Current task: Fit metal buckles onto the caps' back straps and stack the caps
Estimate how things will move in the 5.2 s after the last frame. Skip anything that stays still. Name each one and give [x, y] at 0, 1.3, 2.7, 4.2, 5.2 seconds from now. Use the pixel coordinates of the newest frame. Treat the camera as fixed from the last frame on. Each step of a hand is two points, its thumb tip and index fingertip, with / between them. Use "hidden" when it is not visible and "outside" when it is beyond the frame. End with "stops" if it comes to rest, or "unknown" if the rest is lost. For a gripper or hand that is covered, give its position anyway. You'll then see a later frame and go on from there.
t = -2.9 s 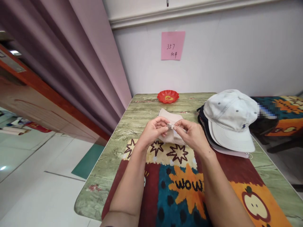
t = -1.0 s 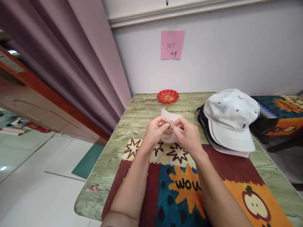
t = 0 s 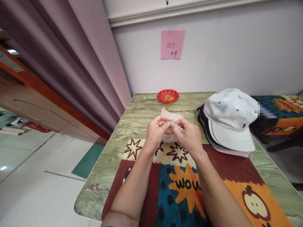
left hand: [174, 123]/[170, 122] [173, 123]/[169, 122] [181, 130]/[173, 122] [174, 128]/[175, 124] [175, 125]/[173, 124]
right hand: [173, 125]/[175, 129] [174, 126]/[175, 129] [176, 125]/[178, 129] [177, 126]/[179, 129] [174, 130]/[173, 122]

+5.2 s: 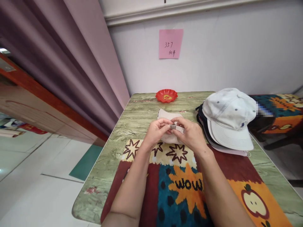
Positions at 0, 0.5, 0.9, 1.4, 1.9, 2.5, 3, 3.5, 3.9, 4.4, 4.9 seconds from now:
left hand: [174, 126]/[173, 125] [164, 120]/[161, 118] [163, 120]/[161, 118] [165, 122]/[164, 117] [170, 131]/[170, 130] [174, 136]/[171, 131] [173, 135]/[170, 132] [172, 130]/[171, 126] [172, 130]/[173, 125] [173, 130]/[173, 126] [173, 128]/[173, 123]
right hand: [173, 130]/[172, 123] [174, 130]/[173, 123] [186, 136]/[183, 129] [174, 129]/[175, 131] [175, 131]/[172, 131] [173, 132]/[173, 133] [173, 133]/[173, 134] [174, 127]/[175, 128] [175, 127]/[174, 128] [175, 127]/[174, 129] [174, 125]/[175, 126]

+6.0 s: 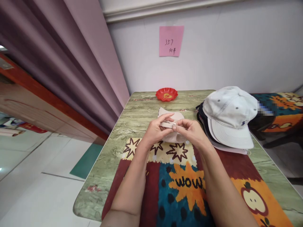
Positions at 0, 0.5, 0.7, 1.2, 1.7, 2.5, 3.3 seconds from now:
left hand: [173, 130]/[174, 115] [163, 128]/[170, 123] [162, 127]/[170, 119] [169, 126]/[167, 123] [170, 125]/[166, 128] [170, 125]/[167, 127] [168, 125]/[166, 125]

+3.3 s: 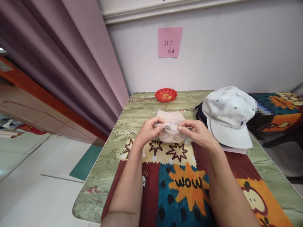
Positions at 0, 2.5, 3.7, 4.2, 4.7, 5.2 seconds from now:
beige baseball cap: [170, 126] [172, 135] [185, 141] [177, 137] [186, 129] [248, 98]
left hand: [167, 126]/[166, 126] [140, 122]/[171, 119] [155, 115]/[170, 110] [150, 113]/[162, 106] [157, 118]/[168, 116] [180, 153]/[178, 151]
right hand: [178, 129]/[178, 132] [221, 121]/[188, 113] [227, 111]/[195, 106] [208, 119]/[186, 116] [204, 148]/[202, 136] [260, 124]/[262, 117]

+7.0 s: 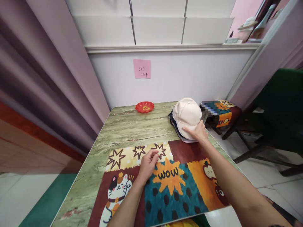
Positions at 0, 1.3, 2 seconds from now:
left hand: [158, 155]/[159, 154] [156, 148]/[156, 149] [156, 151]/[158, 150]
right hand: [183, 128]/[201, 120] [157, 146]/[157, 149] [157, 148]/[156, 150]

